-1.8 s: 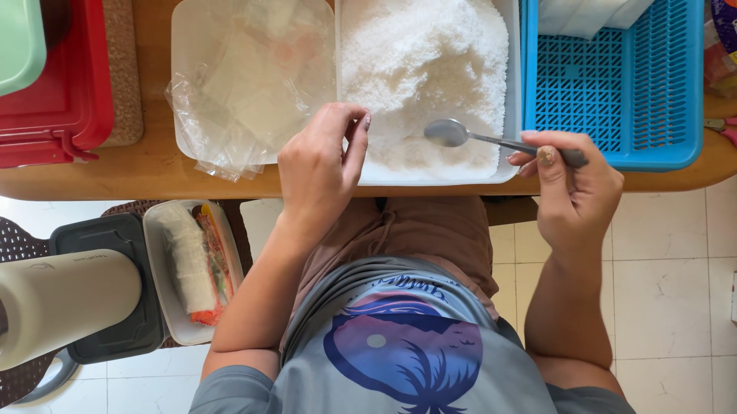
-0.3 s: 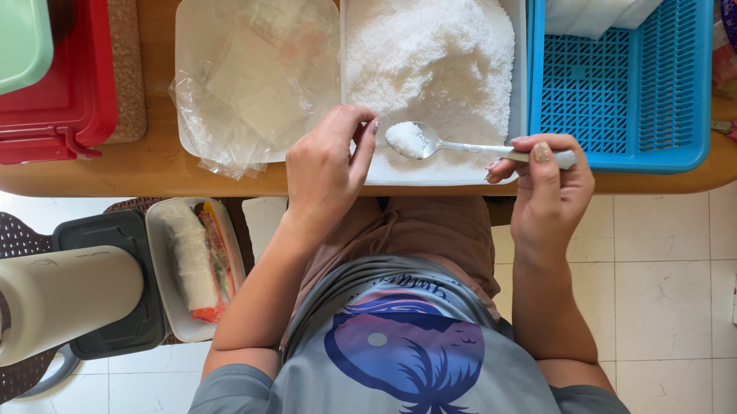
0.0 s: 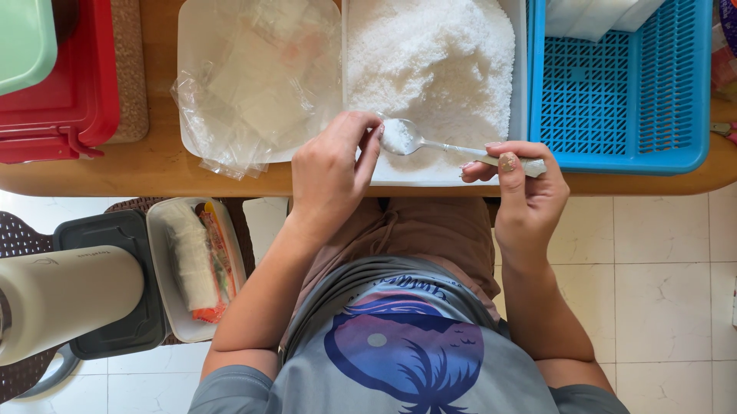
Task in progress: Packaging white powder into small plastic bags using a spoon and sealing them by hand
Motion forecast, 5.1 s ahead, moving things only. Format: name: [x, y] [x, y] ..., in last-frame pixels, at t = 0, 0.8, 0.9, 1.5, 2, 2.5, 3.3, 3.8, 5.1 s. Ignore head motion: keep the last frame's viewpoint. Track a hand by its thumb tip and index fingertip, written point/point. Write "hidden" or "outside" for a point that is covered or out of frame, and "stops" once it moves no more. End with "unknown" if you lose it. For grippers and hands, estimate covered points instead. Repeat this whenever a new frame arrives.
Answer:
metal spoon: [458, 151] [442, 159] [446, 151] [424, 153] [408, 146] [508, 147] [493, 150] [493, 152] [459, 150]
small clear plastic bag: [364, 143] [371, 145] [365, 139] [374, 138] [340, 127] [352, 138] [355, 138] [355, 139] [362, 142]
left hand: [377, 130]/[379, 129] [381, 134]/[383, 133] [376, 130]/[378, 129] [380, 132]/[381, 131] [353, 115]/[355, 111] [362, 127]/[367, 125] [369, 127]/[370, 127] [371, 127]/[371, 128] [375, 131]/[375, 129]
right hand: [510, 153]/[493, 156] [470, 165]/[463, 162] [479, 163]/[470, 160] [437, 162]/[433, 156] [429, 162]/[415, 154] [550, 150]/[533, 146] [542, 132]/[519, 140] [528, 143]/[506, 152] [511, 155]/[495, 154]

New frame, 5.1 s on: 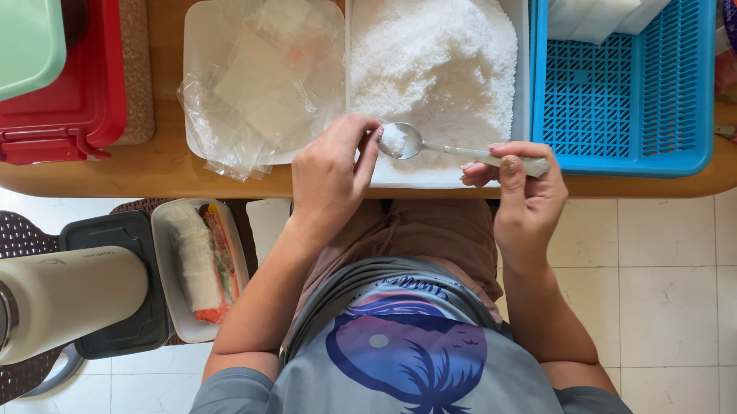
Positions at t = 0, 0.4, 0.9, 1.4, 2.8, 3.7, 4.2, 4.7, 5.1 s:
metal spoon: [461, 152] [437, 153] [398, 149] [480, 155] [462, 151] [434, 154] [381, 147] [477, 147] [445, 163]
small clear plastic bag: [364, 144] [366, 143] [340, 129] [349, 138] [353, 139] [366, 144] [342, 132] [346, 135] [348, 136]
left hand: [377, 133]/[378, 132] [376, 131]/[376, 132] [352, 115]/[354, 117] [364, 123]/[364, 126] [368, 126]/[368, 126] [377, 133]/[378, 133] [356, 120]/[358, 119] [361, 121]/[363, 121] [363, 123]/[364, 122]
right hand: [513, 157]/[497, 156] [462, 155]/[455, 152] [412, 168]/[405, 160] [512, 152]/[494, 157] [522, 149]/[501, 150] [457, 163]/[451, 159] [393, 164]/[387, 158] [512, 157]/[495, 159] [475, 157]/[454, 159]

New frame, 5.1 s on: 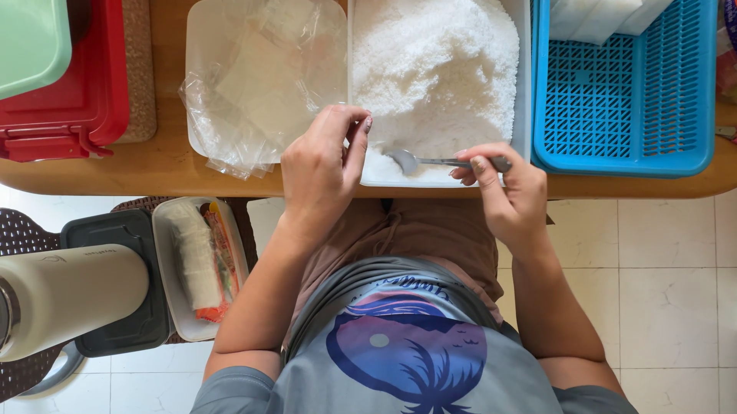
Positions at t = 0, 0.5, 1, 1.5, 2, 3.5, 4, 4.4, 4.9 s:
metal spoon: [447, 162] [448, 150] [474, 153] [453, 149] [438, 149] [449, 158] [453, 149] [470, 147] [452, 145]
small clear plastic bag: [350, 135] [351, 135] [355, 135] [359, 138] [369, 141] [350, 136] [352, 136] [354, 138] [361, 138]
left hand: [366, 121]/[366, 121] [366, 121]/[366, 122] [368, 122]/[369, 124] [372, 126]/[372, 126] [378, 131]/[379, 131] [364, 122]/[366, 123] [367, 123]/[367, 124] stops
right hand: [477, 156]/[456, 159] [485, 132]/[464, 139] [535, 139]/[511, 147] [502, 151]/[484, 152] [461, 155]/[454, 152] [483, 146]/[465, 152] [490, 135]/[473, 140] [537, 143]/[514, 145] [492, 155]/[482, 151]

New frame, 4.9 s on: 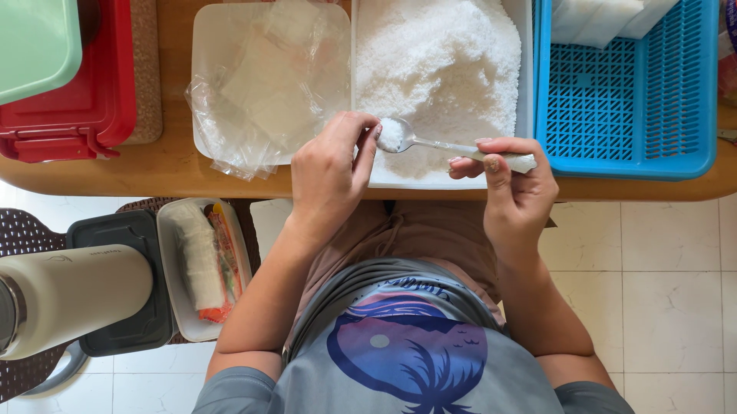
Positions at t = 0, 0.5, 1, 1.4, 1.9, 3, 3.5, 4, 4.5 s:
metal spoon: [454, 147] [434, 158] [390, 150] [476, 141] [432, 164] [472, 152] [453, 152] [431, 149] [395, 152]
small clear plastic bag: [363, 140] [368, 143] [342, 131] [345, 134] [348, 136] [353, 138] [359, 140] [363, 140] [337, 130]
left hand: [374, 128]/[374, 129] [377, 131]/[379, 132] [356, 120]/[358, 121] [360, 120]/[362, 122] [363, 123]/[365, 124] [369, 124]/[369, 125] [375, 128]/[373, 129] [374, 129]/[374, 130] [351, 116]/[353, 117]
right hand: [493, 156]/[483, 152] [455, 164]/[450, 160] [402, 161]/[394, 154] [516, 158]/[499, 154] [458, 159]/[440, 162] [539, 145]/[515, 147] [500, 151]/[481, 153] [449, 153]/[441, 150] [408, 172]/[395, 163]

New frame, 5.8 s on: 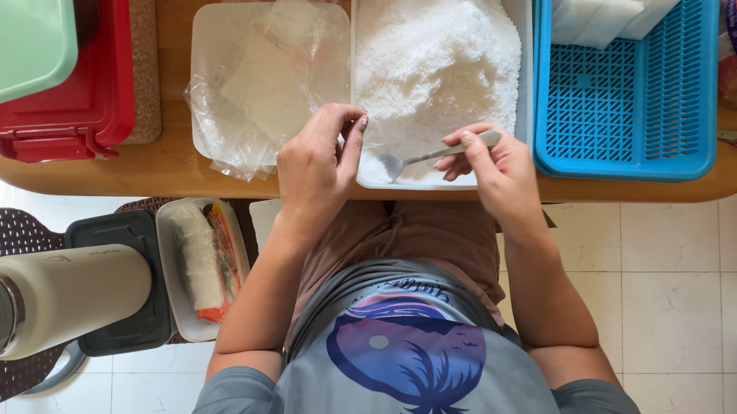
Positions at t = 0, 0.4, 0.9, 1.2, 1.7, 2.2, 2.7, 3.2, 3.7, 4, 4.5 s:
metal spoon: [435, 155] [464, 151] [464, 150] [457, 157] [444, 153] [388, 150] [475, 150] [473, 159] [442, 156] [446, 158] [480, 149]
small clear plastic bag: [346, 133] [347, 133] [356, 138] [363, 139] [371, 142] [350, 132] [351, 134] [347, 131] [348, 133] stops
left hand: [360, 120]/[363, 120] [364, 119]/[365, 119] [371, 125]/[372, 125] [377, 127]/[377, 128] [382, 133]/[382, 134] [367, 122]/[367, 121] [369, 120]/[370, 121] [363, 119]/[365, 121] [365, 120]/[368, 120] stops
right hand: [466, 134]/[443, 141] [518, 133]/[492, 138] [523, 149]/[498, 152] [501, 154]/[480, 157] [475, 150]/[455, 150] [395, 165]/[388, 153] [516, 161]/[490, 158] [503, 148]/[479, 157] [468, 139]/[449, 151] [479, 139]/[457, 150] [537, 131]/[510, 140]

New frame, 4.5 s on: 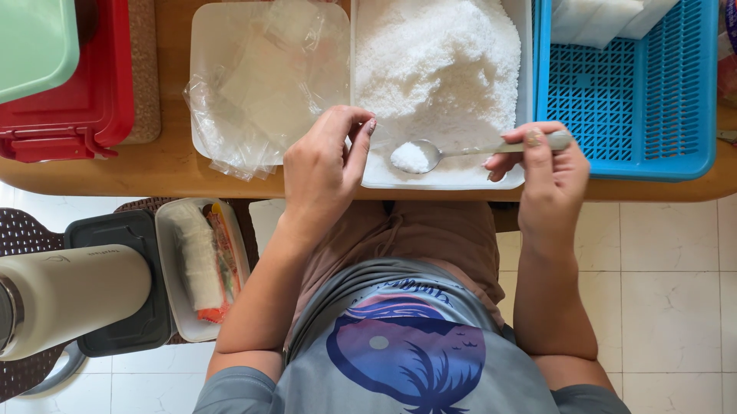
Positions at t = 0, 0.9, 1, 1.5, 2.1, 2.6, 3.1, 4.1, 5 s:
metal spoon: [479, 149] [457, 148] [448, 152] [416, 145] [452, 152] [497, 162] [459, 155] [463, 150] [432, 142]
small clear plastic bag: [351, 136] [366, 141] [368, 141] [360, 137] [347, 128] [347, 127] [352, 134] [362, 137] [358, 131]
left hand: [369, 122]/[369, 122] [381, 132]/[381, 133] [381, 132]/[380, 134] [374, 125]/[375, 129] [364, 113]/[365, 117] [363, 114]/[365, 118] [371, 123]/[372, 124] [378, 124]/[380, 127] [372, 121]/[379, 100]
right hand: [536, 131]/[509, 140] [495, 151]/[478, 150] [483, 154]/[466, 153] [425, 146]/[419, 143] [483, 169]/[467, 161] [534, 152]/[510, 157] [492, 136]/[472, 146] [518, 156]/[496, 155] [461, 138]/[438, 142]

